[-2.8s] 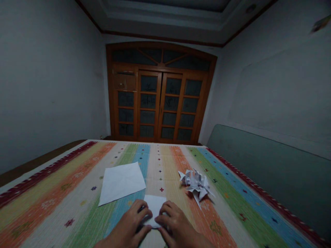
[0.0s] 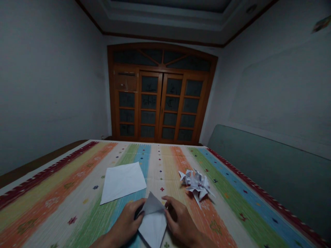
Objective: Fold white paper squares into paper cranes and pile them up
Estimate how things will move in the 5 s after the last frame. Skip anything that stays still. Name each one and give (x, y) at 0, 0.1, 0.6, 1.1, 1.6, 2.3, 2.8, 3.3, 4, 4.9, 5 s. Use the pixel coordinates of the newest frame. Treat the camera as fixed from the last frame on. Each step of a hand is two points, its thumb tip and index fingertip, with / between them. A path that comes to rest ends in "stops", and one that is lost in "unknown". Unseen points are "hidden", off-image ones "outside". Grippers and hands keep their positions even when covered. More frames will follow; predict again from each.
partly folded white paper crane: (153, 219) (152, 219) (154, 217) (153, 217) (153, 218) (153, 223) (154, 224) (152, 226) (159, 225) (154, 228) (154, 228)
left hand: (143, 215)/(153, 206) (143, 216)/(154, 206) (147, 204)/(149, 195) (148, 206)/(150, 201) (148, 208)/(151, 204) (149, 213)/(155, 211) (151, 218)/(156, 208) (149, 220)/(154, 213) (147, 232)/(157, 216) (147, 226)/(151, 220) (148, 224)/(149, 222)
right hand: (165, 212)/(160, 201) (164, 213)/(159, 202) (163, 210)/(158, 200) (164, 208)/(161, 199) (164, 217)/(158, 201) (163, 225)/(157, 212) (162, 224)/(161, 222) (164, 222)/(163, 222) (165, 222)/(160, 217) (161, 228)/(163, 228) (161, 227)/(163, 227)

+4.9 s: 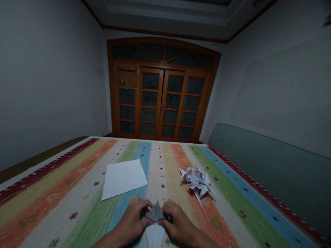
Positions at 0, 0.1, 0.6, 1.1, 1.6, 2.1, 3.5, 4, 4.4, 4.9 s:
partly folded white paper crane: (155, 223) (155, 224) (156, 225) (156, 226) (157, 227) (158, 222) (154, 207) (155, 208) stops
left hand: (148, 221)/(152, 216) (149, 219)/(150, 218) (145, 222)/(153, 223) (144, 229)/(153, 227) (149, 238)/(152, 238) (153, 232)/(162, 228) (144, 222)/(150, 215) (146, 214)/(150, 212) (147, 213)/(151, 214) (149, 218)/(151, 222)
right hand: (162, 224)/(164, 223) (162, 223)/(164, 223) (166, 223)/(160, 223) (166, 220)/(157, 221) (165, 228)/(159, 231) (167, 224)/(157, 219) (163, 220)/(156, 211) (165, 216)/(160, 215) (163, 219)/(161, 218) (167, 216)/(160, 211)

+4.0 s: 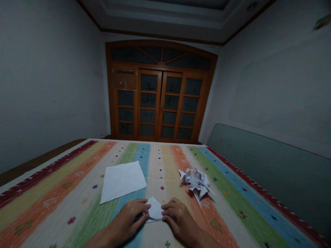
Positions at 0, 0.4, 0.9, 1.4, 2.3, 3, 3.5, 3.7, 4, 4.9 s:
partly folded white paper crane: (155, 210) (154, 212) (154, 212) (156, 215) (153, 214) (152, 220) (152, 219) (153, 219) (153, 217) (155, 212)
left hand: (146, 217)/(150, 215) (147, 215)/(151, 217) (148, 221)/(151, 225) (146, 226)/(154, 226) (146, 216)/(149, 218) (137, 221)/(151, 208) (140, 220)/(146, 219) (144, 218)/(147, 221) (144, 217)/(149, 217) (144, 211)/(152, 212)
right hand: (164, 218)/(160, 217) (163, 222)/(161, 221) (167, 218)/(159, 213) (167, 212)/(165, 211) (163, 219)/(157, 216) (164, 228)/(153, 222) (164, 228)/(154, 224) (163, 229)/(154, 224) (164, 233)/(154, 225) (164, 224)/(158, 216)

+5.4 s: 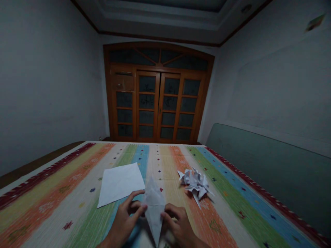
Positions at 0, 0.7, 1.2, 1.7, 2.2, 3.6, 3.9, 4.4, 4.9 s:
partly folded white paper crane: (154, 208) (151, 219) (150, 221) (151, 222) (152, 225) (153, 223) (154, 223) (153, 221) (152, 215)
left hand: (148, 204)/(146, 194) (144, 217)/(148, 219) (141, 230)/(149, 222) (147, 240)/(151, 222) (146, 222)/(143, 226) (141, 235)/(150, 226) (145, 237)/(151, 224) (144, 234)/(152, 217) (144, 220)/(150, 215)
right hand: (160, 213)/(160, 221) (165, 222)/(154, 214) (159, 236)/(152, 224) (159, 225)/(154, 224) (161, 221)/(159, 224) outside/(153, 240) outside/(156, 236) outside/(156, 231) (165, 228)/(157, 220)

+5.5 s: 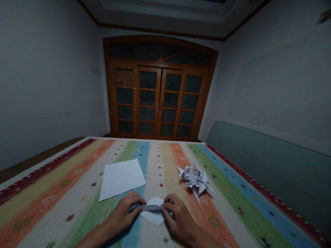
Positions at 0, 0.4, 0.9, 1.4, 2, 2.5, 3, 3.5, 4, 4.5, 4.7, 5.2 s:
left hand: (144, 206)/(147, 208) (142, 215)/(150, 215) (150, 215)/(150, 220) (147, 214)/(150, 215) (144, 216)/(150, 219) (148, 216)/(149, 218) (148, 216)/(151, 215) (146, 217)/(152, 210) (146, 216)/(154, 211) (145, 210)/(151, 208) (145, 210)/(150, 209) (146, 209)/(150, 206)
right hand: (163, 210)/(159, 213) (160, 220)/(154, 218) (158, 222)/(154, 218) (163, 220)/(158, 215) (164, 218)/(158, 206) (165, 211)/(158, 203) (165, 210)/(159, 204) (164, 208)/(159, 205) (165, 209)/(160, 209) (167, 209)/(162, 211) stops

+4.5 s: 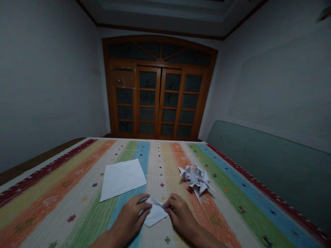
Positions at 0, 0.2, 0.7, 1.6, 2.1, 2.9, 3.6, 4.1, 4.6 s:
left hand: (147, 210)/(153, 208) (147, 210)/(151, 209) (147, 209)/(151, 206) (148, 216)/(153, 212) (149, 216)/(154, 212) (147, 207)/(151, 208) (146, 209)/(148, 201) (147, 212)/(147, 206) (143, 209)/(150, 205)
right hand: (168, 209)/(163, 211) (168, 210)/(163, 212) (168, 210)/(162, 212) (171, 220)/(164, 217) (170, 218)/(167, 220) (167, 211)/(167, 211) (168, 210)/(168, 207) (167, 215)/(164, 210) (169, 209)/(165, 210)

